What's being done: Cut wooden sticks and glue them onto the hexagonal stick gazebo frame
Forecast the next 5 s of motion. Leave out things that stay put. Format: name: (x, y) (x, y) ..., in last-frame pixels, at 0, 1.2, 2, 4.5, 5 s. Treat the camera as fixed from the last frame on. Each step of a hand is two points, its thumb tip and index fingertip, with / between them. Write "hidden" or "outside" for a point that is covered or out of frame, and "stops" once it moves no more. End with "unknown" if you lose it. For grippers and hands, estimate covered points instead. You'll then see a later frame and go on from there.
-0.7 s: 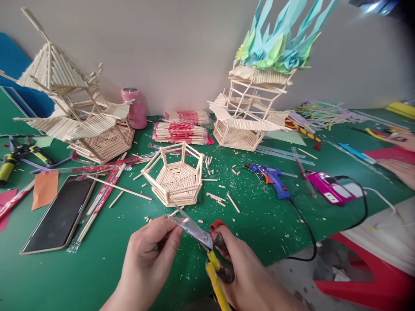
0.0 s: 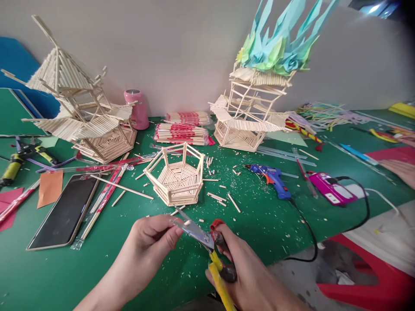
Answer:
scissors with red and yellow handles: (211, 246) (206, 238) (207, 239) (206, 243) (208, 243)
left hand: (183, 229)/(186, 245) (181, 220)/(180, 236) (180, 223)/(187, 220) (179, 224)/(181, 236) (179, 220)/(183, 233)
right hand: (213, 269)/(210, 247) (210, 268)/(208, 235) (211, 266)/(209, 233) (209, 275)/(206, 245) (212, 271)/(211, 251)

